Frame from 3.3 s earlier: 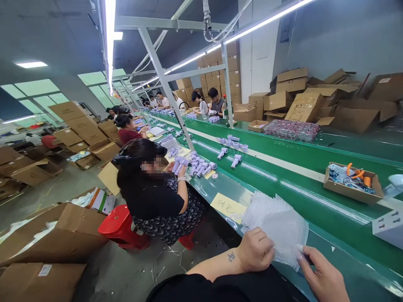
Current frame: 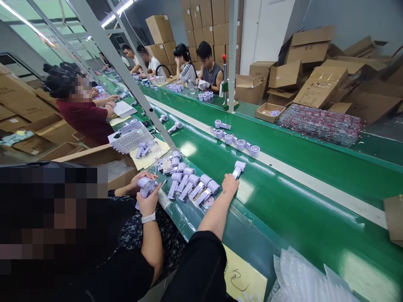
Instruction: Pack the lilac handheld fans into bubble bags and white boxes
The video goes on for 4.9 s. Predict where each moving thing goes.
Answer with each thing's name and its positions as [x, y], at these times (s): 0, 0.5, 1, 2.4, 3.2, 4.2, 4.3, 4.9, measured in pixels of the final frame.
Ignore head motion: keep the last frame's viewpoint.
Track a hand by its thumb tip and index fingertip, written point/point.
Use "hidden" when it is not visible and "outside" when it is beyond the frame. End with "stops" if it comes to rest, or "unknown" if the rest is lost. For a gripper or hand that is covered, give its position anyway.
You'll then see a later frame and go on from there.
lilac handheld fan: [238, 170] [215, 204] [227, 223] [227, 223] hidden hidden hidden hidden
lilac handheld fan: hidden hidden hidden [253, 244] outside outside outside hidden
left hand: [164, 189]/[162, 185] [200, 205]/[197, 199] outside [259, 275]/[251, 277] outside unknown

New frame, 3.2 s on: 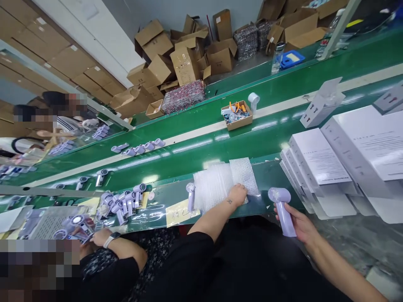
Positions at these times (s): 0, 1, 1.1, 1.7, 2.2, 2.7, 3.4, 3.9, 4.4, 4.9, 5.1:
lilac handheld fan: [283, 210] [271, 209] [272, 209] [267, 204] [229, 177] [243, 162] [248, 172] [249, 133] [257, 129] stops
lilac handheld fan: [191, 195] [191, 195] [191, 195] [191, 195] [191, 195] [191, 195] [191, 195] [191, 194] [227, 187] [276, 209] [281, 213]
clear bubble bag: [243, 176] [252, 172] [259, 175] [267, 205] [227, 177] [242, 162] [247, 171] [249, 133] [257, 129] stops
white product box: [318, 158] [318, 158] [318, 158] [318, 158] [303, 163] [249, 177] [249, 169] [246, 134] [258, 129] stops
left hand: [246, 193]/[247, 194] [259, 208]/[262, 208] [259, 203]/[261, 204] [265, 226]/[263, 189] [215, 171]/[213, 171] [229, 160]/[226, 161] [256, 185]/[253, 176] [192, 201]/[191, 198] [224, 195]/[227, 194] [243, 207]/[244, 204] [245, 204]/[250, 199]
right hand: [281, 205]/[279, 203] [265, 201]/[268, 197] [267, 201]/[271, 200] [278, 208]/[277, 213] [305, 196]/[307, 192] [253, 183]/[255, 174] [250, 179]/[250, 168] [250, 138]/[247, 130] [230, 181]/[231, 181] [274, 204]/[273, 200] [277, 207]/[277, 204]

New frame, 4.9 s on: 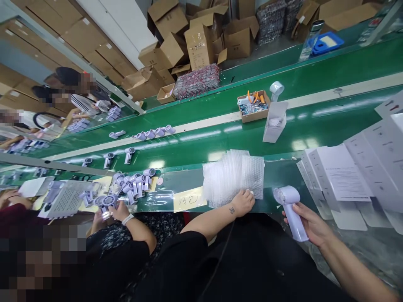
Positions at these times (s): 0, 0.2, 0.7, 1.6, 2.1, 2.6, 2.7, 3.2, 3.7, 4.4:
lilac handheld fan: [292, 211] [297, 217] [293, 216] [287, 218] [285, 221] [283, 219] [281, 220] [237, 189] [261, 158] [281, 171]
clear bubble bag: [253, 176] [257, 176] [271, 178] [271, 172] [279, 207] [279, 213] [279, 217] [236, 185] [258, 156] [278, 170]
white product box: [342, 172] [342, 172] [342, 172] [342, 172] [342, 172] [342, 172] [342, 172] [294, 180] [269, 166] [269, 166]
left hand: [252, 203]/[253, 201] [255, 201]/[260, 197] [266, 197]/[268, 197] [260, 204]/[264, 206] [281, 207]/[274, 204] [271, 228]/[281, 215] [265, 218]/[270, 218] [228, 186]/[228, 181] [246, 156]/[243, 155] [279, 185]/[278, 177]
right hand: [289, 206]/[288, 201] [293, 210]/[292, 206] [288, 211]/[285, 202] [281, 205]/[282, 200] [289, 212]/[294, 215] [297, 215]/[297, 215] [316, 211]/[321, 212] [309, 209]/[311, 206] [270, 174]/[275, 160] [279, 179]/[285, 168]

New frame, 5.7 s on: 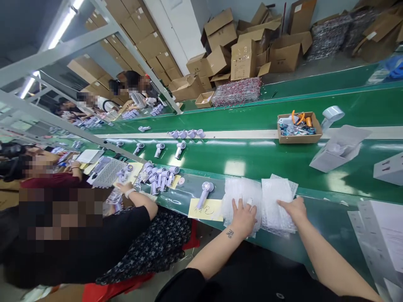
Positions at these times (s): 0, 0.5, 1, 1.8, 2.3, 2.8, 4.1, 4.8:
lilac handheld fan: [205, 194] [205, 194] [215, 192] [331, 268] [320, 261] [327, 259] [340, 274] [282, 202]
clear bubble bag: hidden hidden hidden [282, 204] [297, 203] [320, 203] [338, 273] [281, 201]
white product box: [385, 229] [385, 229] [385, 229] [385, 229] [385, 229] [385, 229] [385, 229] [341, 221]
small bunch of bubble bags: [278, 204] [262, 208] hidden hidden hidden hidden hidden hidden
left hand: [260, 220]/[258, 208] [220, 200]/[219, 196] [219, 197]/[220, 201] [283, 222]/[283, 222] [299, 227]/[298, 228] [287, 222]/[291, 221] [328, 272]/[328, 245] [269, 191]/[265, 191]
right hand: [276, 200]/[290, 196] [278, 204]/[278, 198] unknown

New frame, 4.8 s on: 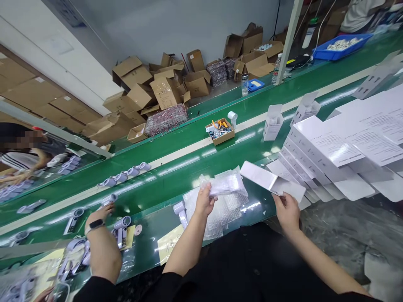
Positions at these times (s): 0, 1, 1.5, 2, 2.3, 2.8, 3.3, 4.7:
lilac handheld fan: [225, 185] [253, 173] [242, 155] [234, 141] hidden hidden hidden hidden
lilac handheld fan: [181, 214] [181, 214] [181, 214] [177, 213] [219, 188] [268, 202] [266, 206] [259, 208]
clear bubble bag: [224, 185] [252, 172] [242, 155] [234, 141] hidden hidden hidden hidden
clear bubble bag: hidden hidden [225, 183] [225, 183] [225, 183] [234, 185] [242, 179] [244, 184]
white product box: [264, 178] [254, 179] [244, 159] [236, 143] [270, 127] stops
left hand: [211, 182]/[212, 185] [259, 182]/[251, 174] [197, 194]/[198, 190] [180, 219]/[179, 221] [223, 198]/[216, 194] [238, 201]/[240, 201] [247, 192]/[248, 192] [252, 200]/[255, 200]
right hand: [273, 194]/[276, 193] [251, 190]/[254, 175] unknown

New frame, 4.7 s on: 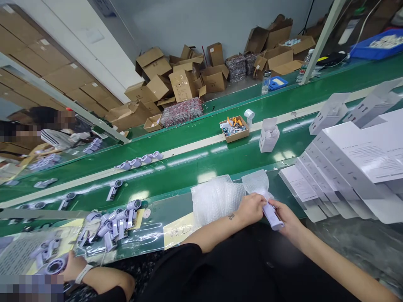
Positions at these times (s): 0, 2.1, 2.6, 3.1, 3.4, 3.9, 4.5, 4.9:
lilac handheld fan: [269, 212] [251, 175] [275, 168] [265, 174] [258, 158] [239, 144] [244, 144] [244, 144]
clear bubble bag: [257, 185] [249, 175] [275, 167] [264, 173] [258, 158] [239, 144] [244, 144] [244, 144]
white product box: [298, 183] [268, 168] [272, 176] [263, 173] [257, 158] [239, 145] [243, 146] [243, 146]
stack of bubble bags: [215, 202] [215, 202] [215, 202] [215, 202] [215, 202] [224, 201] [214, 201] [215, 203]
left hand: [262, 202]/[266, 203] [236, 169]/[234, 167] [268, 170]/[270, 168] [275, 190]/[270, 178] [257, 204]/[255, 193] [245, 214]/[244, 204] [229, 231]/[218, 206] [230, 232]/[226, 211]
right hand: [264, 200]/[266, 200] [263, 183]/[265, 174] [264, 184]/[267, 172] [265, 185]/[267, 172] [261, 166]/[259, 153] [245, 150]/[245, 139] [228, 216]/[225, 198] [240, 222]/[233, 201]

